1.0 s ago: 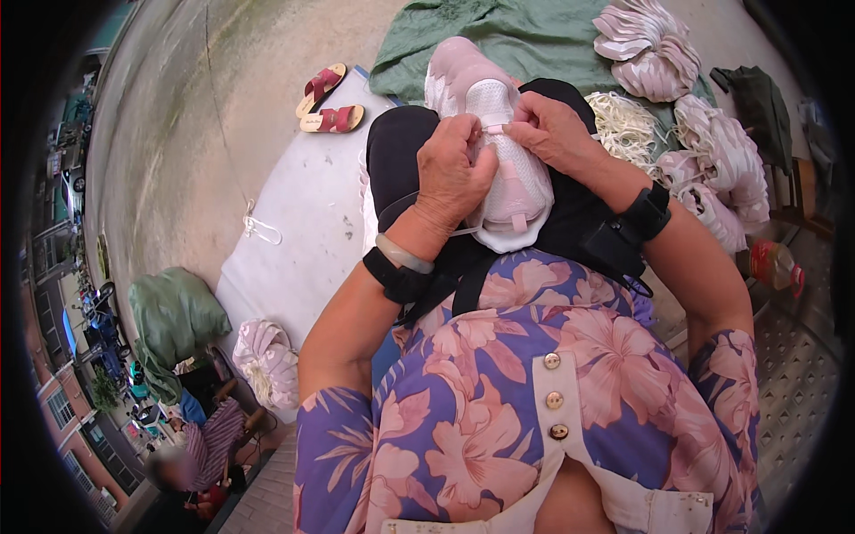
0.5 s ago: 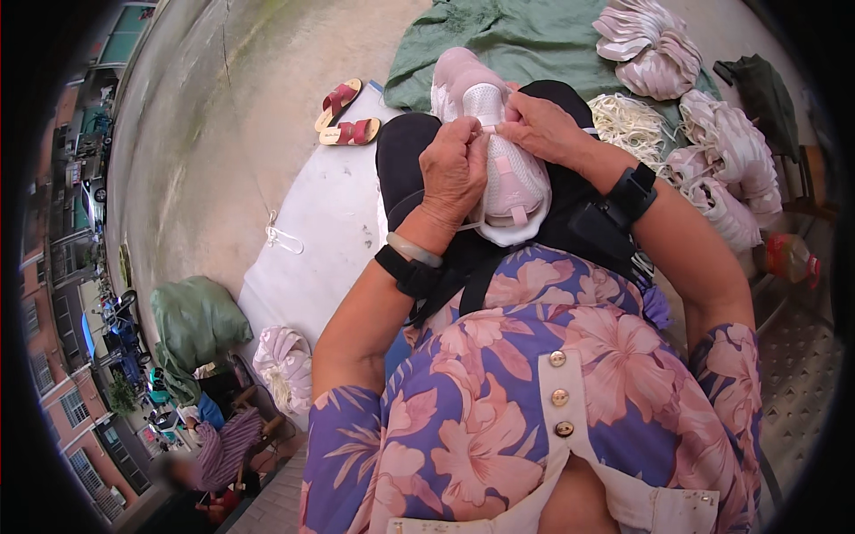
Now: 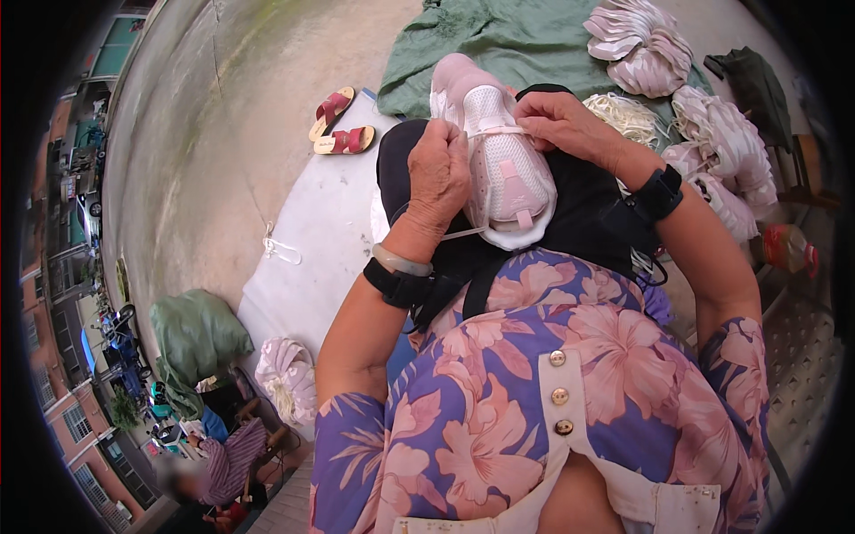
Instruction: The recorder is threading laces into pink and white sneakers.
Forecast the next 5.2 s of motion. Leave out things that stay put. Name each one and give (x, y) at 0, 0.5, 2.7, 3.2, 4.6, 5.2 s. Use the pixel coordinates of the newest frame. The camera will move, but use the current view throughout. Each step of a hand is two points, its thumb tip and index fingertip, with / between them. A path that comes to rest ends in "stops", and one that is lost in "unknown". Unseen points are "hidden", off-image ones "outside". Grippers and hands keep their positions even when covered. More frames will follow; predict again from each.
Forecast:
white shoelace: (494, 131) (480, 135) (494, 117) (502, 130) (491, 133) (471, 140)
left hand: (459, 134)/(453, 141) (348, 185)/(339, 174) (137, 211)/(140, 228) (509, 178)/(503, 174) (480, 147)/(470, 153) (467, 139)/(470, 142)
right hand: (523, 131)/(522, 128) (567, 136)/(561, 119) unknown

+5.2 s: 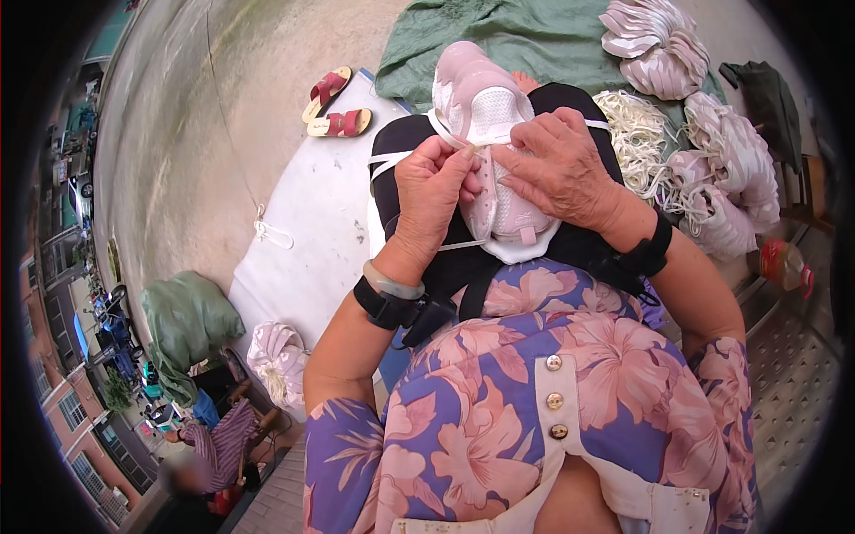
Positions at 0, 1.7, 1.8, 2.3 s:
white shoelace: (473, 148) (475, 139) (474, 138) (486, 137)
left hand: (469, 148)/(472, 149) (497, 183)/(481, 134) (492, 177)/(484, 141) (486, 155)/(482, 141)
right hand: (516, 178)/(503, 158) (508, 164)/(503, 145) (503, 164)/(502, 145) (501, 148)/(506, 127)

